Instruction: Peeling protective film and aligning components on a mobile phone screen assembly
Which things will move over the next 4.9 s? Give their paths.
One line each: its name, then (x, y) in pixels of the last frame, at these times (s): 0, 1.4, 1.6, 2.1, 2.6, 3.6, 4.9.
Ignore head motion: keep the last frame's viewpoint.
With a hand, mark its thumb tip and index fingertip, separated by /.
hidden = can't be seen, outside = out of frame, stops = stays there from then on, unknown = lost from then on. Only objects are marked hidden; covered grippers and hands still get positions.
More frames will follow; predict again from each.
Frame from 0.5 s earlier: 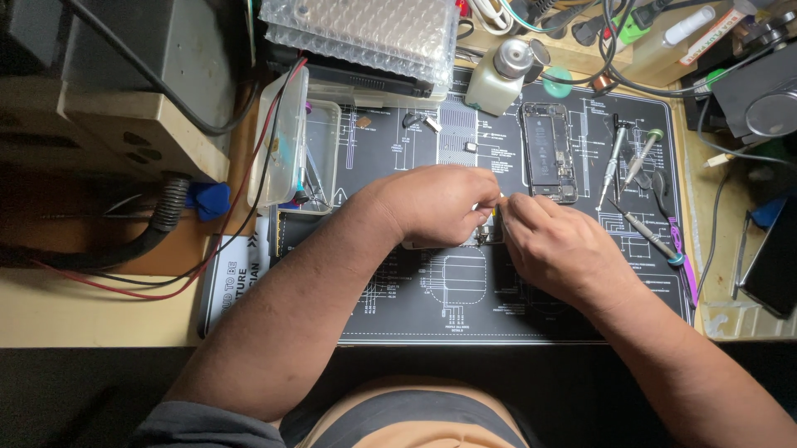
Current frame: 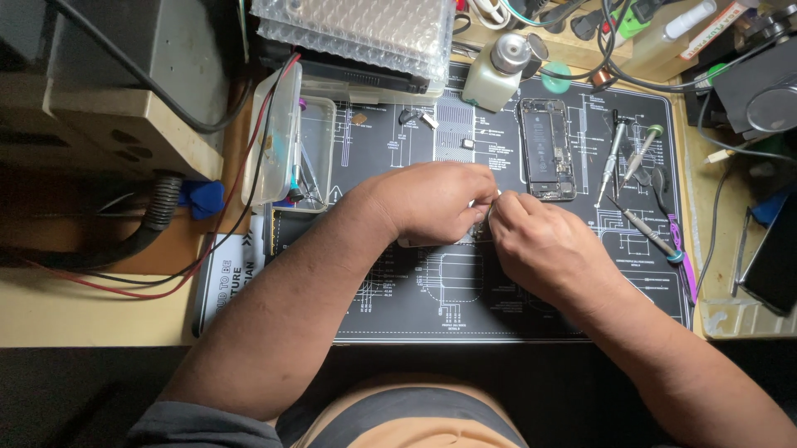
left hand: (479, 215)/(466, 216) (504, 197)/(491, 202) (506, 190)/(492, 195) (508, 193)/(494, 197) (503, 191)/(487, 200) (504, 196)/(494, 197) (499, 159)/(493, 168)
right hand: (509, 223)/(508, 225) (526, 210)/(520, 208) (514, 218)/(513, 219) (514, 228)/(509, 223) (513, 227)/(510, 222) (514, 228)/(507, 225) (516, 234)/(504, 227)

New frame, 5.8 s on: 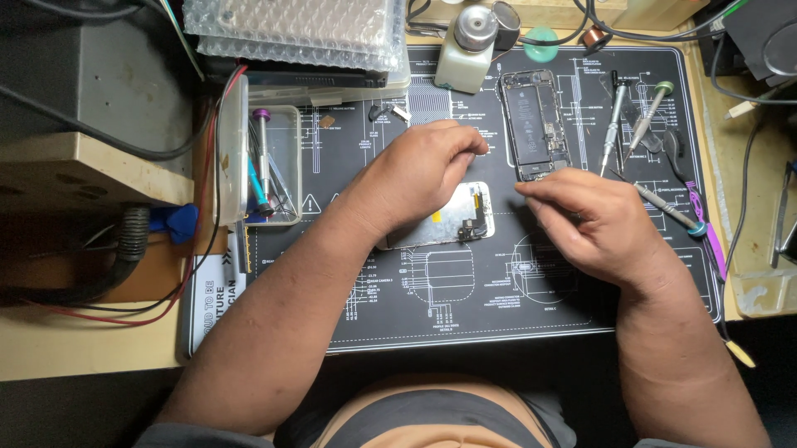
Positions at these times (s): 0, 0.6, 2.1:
left hand: (466, 154)/(482, 153) (451, 152)/(446, 149) (439, 162)/(444, 157)
right hand: (533, 202)/(518, 190) (572, 169)/(561, 157) (682, 155)/(691, 161)

